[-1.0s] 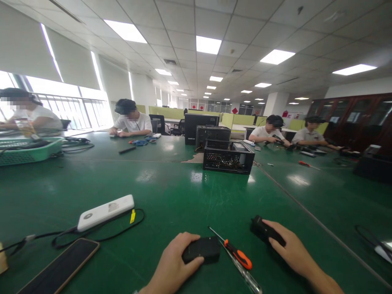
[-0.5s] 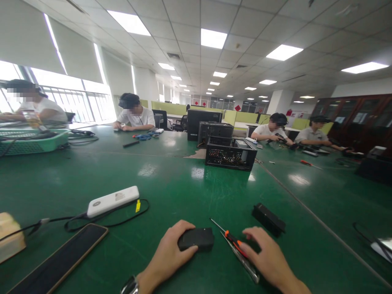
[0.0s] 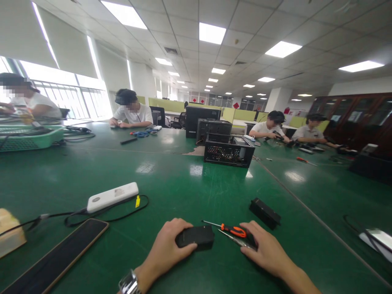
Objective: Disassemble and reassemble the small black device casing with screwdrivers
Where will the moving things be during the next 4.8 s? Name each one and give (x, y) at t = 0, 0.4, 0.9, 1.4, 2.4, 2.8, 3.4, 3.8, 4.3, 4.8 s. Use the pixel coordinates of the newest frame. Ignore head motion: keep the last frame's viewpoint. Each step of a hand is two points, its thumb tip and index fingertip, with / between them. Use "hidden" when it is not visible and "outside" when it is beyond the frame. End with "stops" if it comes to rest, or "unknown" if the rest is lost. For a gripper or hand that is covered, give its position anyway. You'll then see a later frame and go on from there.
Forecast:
small black device casing: (195, 238) (195, 234) (196, 234) (194, 231) (202, 241) (198, 240) (203, 252) (204, 252) (201, 240) (198, 239)
orange and black screwdriver: (230, 229) (230, 227) (247, 218) (238, 227) (238, 227) (224, 211) (228, 219) (229, 222) (220, 214) (218, 207)
left hand: (194, 244)/(194, 229) (193, 240)/(194, 228) (194, 240)/(194, 226) (193, 239)/(195, 224) (201, 250)/(203, 236) (198, 248)/(200, 234) (201, 262)/(203, 245) (201, 263)/(202, 246) (197, 248)/(200, 229) (194, 247)/(195, 225)
right hand: (246, 248)/(239, 228) (237, 233)/(236, 227) (263, 215)/(257, 214) (257, 223)/(252, 219) (253, 222)/(250, 220) (226, 197)/(231, 204) (231, 208)/(231, 211) (234, 210)/(234, 214) (226, 207)/(219, 195) (220, 188)/(212, 184)

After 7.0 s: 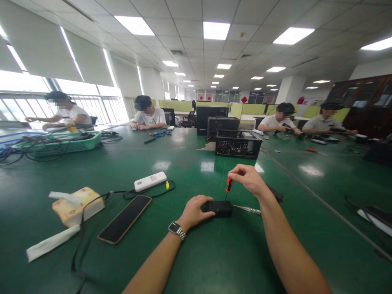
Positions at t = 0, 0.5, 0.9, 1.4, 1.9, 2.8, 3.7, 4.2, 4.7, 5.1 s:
right hand: (229, 176)/(232, 177) (231, 177)/(229, 176) (232, 171)/(227, 171) (228, 173)/(223, 173) (226, 176)/(221, 175) (220, 180)/(230, 184) (229, 183)/(228, 187) (232, 184)/(227, 183) (235, 185)/(226, 181) (223, 187)/(234, 190)

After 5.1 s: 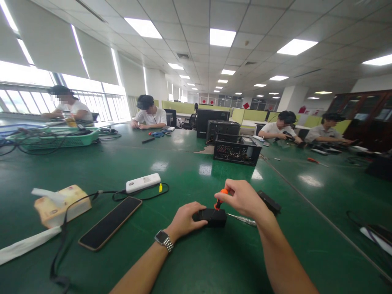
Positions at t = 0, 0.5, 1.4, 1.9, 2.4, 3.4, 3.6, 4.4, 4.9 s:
small black device casing: (210, 217) (211, 217) (204, 207) (203, 204) (207, 212) (212, 218) stops
orange and black screwdriver: (219, 201) (222, 201) (234, 209) (229, 208) stops
clear tester screwdriver: (244, 219) (244, 219) (244, 219) (237, 221) (238, 214) (237, 215) (236, 213) (235, 214) (235, 218)
left hand: (206, 223)/(207, 211) (208, 223)/(209, 209) (201, 210)/(202, 201) (199, 208)/(200, 199) (203, 217)/(207, 205) (210, 224)/(213, 211) (211, 224)/(213, 213) stops
right hand: (217, 194)/(228, 198) (225, 195)/(228, 199) (237, 220)/(239, 218) (237, 223)/(238, 227) (234, 216)/(233, 222) (236, 218)/(238, 224) (234, 218)/(235, 222) (232, 215)/(241, 228) (234, 213)/(243, 228)

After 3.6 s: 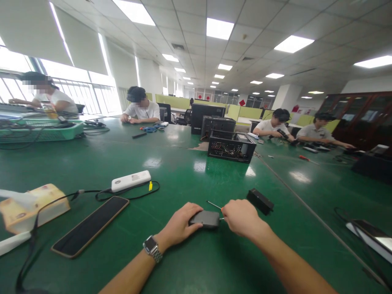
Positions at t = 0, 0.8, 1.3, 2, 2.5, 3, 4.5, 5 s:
clear tester screwdriver: (228, 218) (229, 219) (229, 222) (229, 224) (224, 223) (221, 224) hidden (223, 224)
right hand: (227, 218)/(228, 222) (225, 215)/(234, 228) (227, 213)/(236, 228) (225, 216)/(234, 230) (224, 210)/(227, 222) (220, 205)/(219, 214) (213, 208)/(211, 211) (223, 206)/(228, 220)

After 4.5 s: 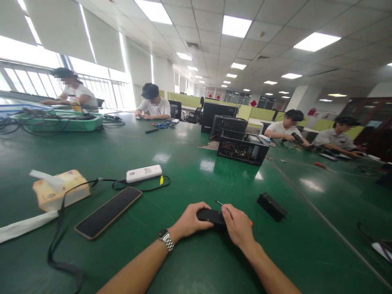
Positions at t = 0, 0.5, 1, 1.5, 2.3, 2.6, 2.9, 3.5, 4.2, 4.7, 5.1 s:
small black device casing: (211, 217) (212, 218) (212, 218) (204, 217) (289, 207) (289, 208) (289, 207) (295, 208) (301, 215) stops
small black device casing: (272, 207) (272, 207) (272, 207) (272, 207) (272, 207) (272, 207) (272, 207) (272, 207) (227, 211) (214, 220) (213, 219)
orange and black screwdriver: (221, 204) (221, 204) (221, 204) (221, 204) (221, 204) (221, 204) (221, 204) (221, 204) (233, 211) (238, 214) (248, 207)
clear tester screwdriver: hidden (234, 224) (237, 248) stops
left hand: (211, 225)/(211, 214) (212, 226)/(211, 213) (212, 223)/(211, 212) (208, 232)/(211, 205) (201, 204)/(201, 201) (201, 205)/(202, 203) (201, 206)/(201, 203) (201, 206)/(201, 204) (210, 217)/(210, 201) (212, 225)/(213, 211) (210, 224)/(211, 212)
right hand: (224, 208)/(221, 211) (234, 207)/(238, 222) (226, 214)/(231, 224) (206, 228)/(202, 208) (290, 202)/(292, 201) (290, 203)/(292, 201) (288, 203)/(292, 202) (295, 203)/(299, 203) (234, 216)/(230, 203) (241, 219)/(239, 215) (254, 209)/(250, 208)

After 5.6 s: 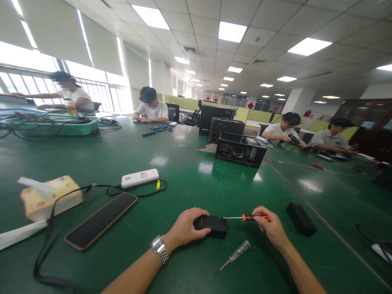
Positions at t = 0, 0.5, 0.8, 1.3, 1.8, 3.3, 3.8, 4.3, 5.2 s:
small black device casing: (211, 226) (211, 226) (211, 227) (211, 227) (211, 227) (205, 220) (205, 223) (209, 229) (210, 232)
orange and black screwdriver: (249, 217) (234, 205) (232, 199) (227, 203) (222, 206) (229, 216) stops
clear tester screwdriver: (236, 255) (236, 255) (236, 255) (236, 255) (236, 255) (231, 262) (242, 230) stops
left hand: (208, 231)/(210, 218) (208, 232)/(210, 219) (208, 232)/(210, 219) (208, 232)/(210, 219) (208, 232)/(210, 219) (204, 225)/(203, 215) (204, 224)/(204, 216) (208, 234)/(208, 223) (208, 237)/(209, 224)
right hand: (255, 216)/(253, 217) (237, 194)/(239, 200) (235, 189)/(235, 193) (230, 191)/(230, 196) (226, 201)/(220, 196) (234, 270)/(230, 265) (236, 231)/(237, 235) stops

